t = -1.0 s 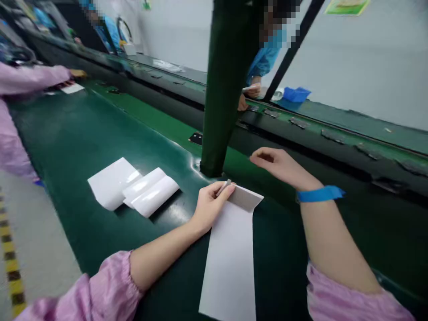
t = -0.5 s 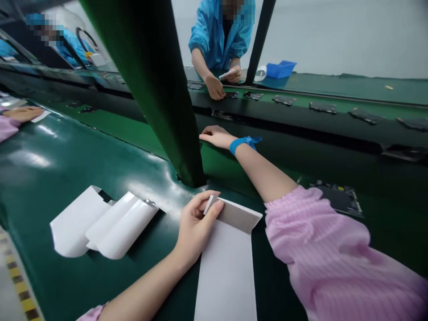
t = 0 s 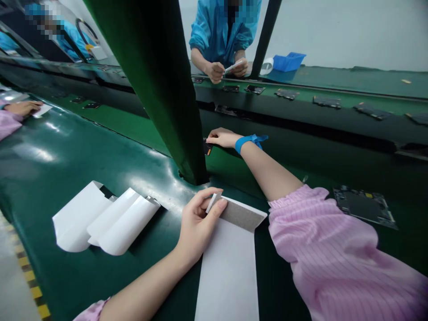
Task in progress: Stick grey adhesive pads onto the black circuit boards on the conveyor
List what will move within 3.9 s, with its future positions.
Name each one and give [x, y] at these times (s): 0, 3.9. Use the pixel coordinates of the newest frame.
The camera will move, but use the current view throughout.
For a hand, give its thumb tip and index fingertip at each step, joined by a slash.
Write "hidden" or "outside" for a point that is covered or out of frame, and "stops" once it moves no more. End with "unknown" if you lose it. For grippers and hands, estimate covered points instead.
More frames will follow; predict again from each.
white backing sheet with grey adhesive pads: [229, 257] [221, 221]
left hand: [224, 200]/[222, 193] [202, 203]/[210, 185]
right hand: [206, 141]/[207, 144] [210, 182]/[220, 186]

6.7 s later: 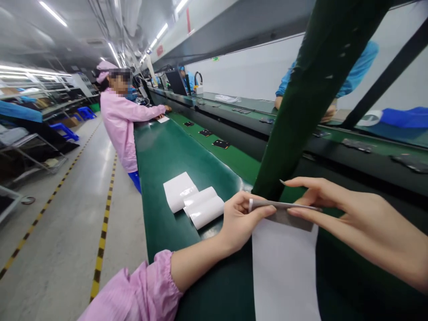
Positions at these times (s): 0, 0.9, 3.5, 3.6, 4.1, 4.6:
white backing sheet with grey adhesive pads: [285, 259] [288, 260] [293, 235] [299, 259] [308, 292] [300, 290]
left hand: [278, 207]/[263, 207] [275, 204]/[268, 206] [284, 212]/[274, 208] [284, 211]/[274, 207] [279, 210]/[273, 209] [280, 214]/[277, 212]

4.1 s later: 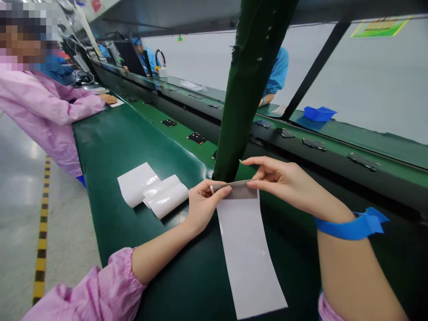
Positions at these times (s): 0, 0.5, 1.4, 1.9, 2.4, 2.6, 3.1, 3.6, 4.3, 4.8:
white backing sheet with grey adhesive pads: [247, 245] [242, 246] [244, 253] [243, 252] [243, 256] [243, 259] [241, 260] [240, 250] [247, 258] [247, 258]
black circuit board: [215, 155] [215, 155] [215, 155] [215, 155] [215, 155] [263, 181] [292, 198] [355, 238] stops
left hand: [230, 187]/[226, 187] [231, 190]/[229, 189] [250, 207]/[250, 210] [251, 207]/[250, 210] [250, 207]/[249, 210] [250, 207]/[250, 210] [248, 203]/[246, 208] [238, 192]/[235, 196] [247, 203]/[244, 201] [249, 206]/[247, 204]
right hand: [248, 181]/[239, 166] [250, 182]/[242, 171] [252, 166]/[252, 168] [254, 171]/[257, 175] [264, 176]/[268, 174] [267, 188]/[274, 182] [284, 183]/[286, 180] [258, 192]/[263, 197] [265, 172]/[268, 176] [259, 172]/[260, 174]

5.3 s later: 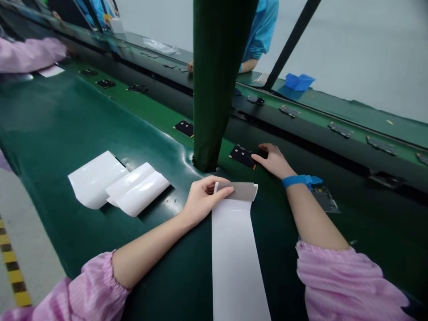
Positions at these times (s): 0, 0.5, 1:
black circuit board: [243, 156] [281, 158] hidden
right hand: [251, 156]/[257, 149] [266, 158]/[270, 152] [258, 169]/[254, 169]

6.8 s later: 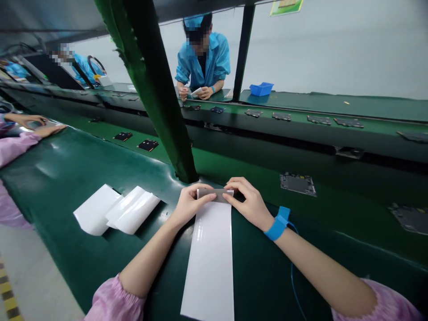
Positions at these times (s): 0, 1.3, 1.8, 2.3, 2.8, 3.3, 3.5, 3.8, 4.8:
white backing sheet with grey adhesive pads: [211, 250] [209, 231] [208, 226] [207, 229] [207, 230] [206, 226] [205, 222] [205, 222] [208, 225]
black circuit board: hidden [200, 147] [200, 147] [205, 147] [210, 147] [223, 166] stops
left hand: [215, 194]/[213, 192] [217, 196]/[217, 195] [218, 196]/[219, 195] [218, 197]/[219, 195] [216, 194]/[216, 193] [206, 183]/[204, 183] [201, 180]/[200, 180] [201, 180]/[200, 179] [206, 183]/[205, 183]
right hand: [224, 193]/[224, 192] [204, 142]/[206, 146] [209, 145]/[211, 147] unknown

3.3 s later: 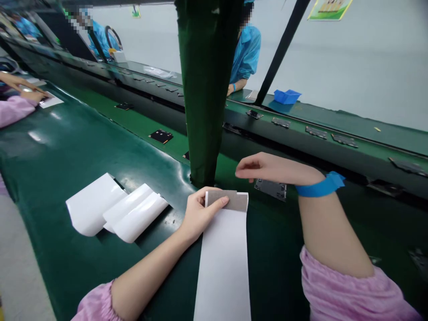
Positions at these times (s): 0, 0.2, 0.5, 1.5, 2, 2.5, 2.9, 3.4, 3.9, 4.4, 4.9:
black circuit board: [187, 155] [187, 155] [187, 155] [187, 155] [187, 155] [230, 177] [258, 199] [276, 205] [291, 210] stops
black circuit board: [161, 136] [161, 136] [161, 136] [161, 136] [161, 136] [161, 136] [161, 136] [161, 136] [161, 136] [161, 136] [213, 176]
right hand: [235, 176]/[239, 181] [230, 187]/[234, 191] [227, 183]/[232, 189] [227, 165]/[226, 171] [236, 171]/[238, 169] [241, 180]/[249, 175] [250, 174]/[252, 172] [233, 184]/[237, 193] [216, 159]/[217, 165] [223, 164]/[223, 168] [230, 179]/[236, 173]

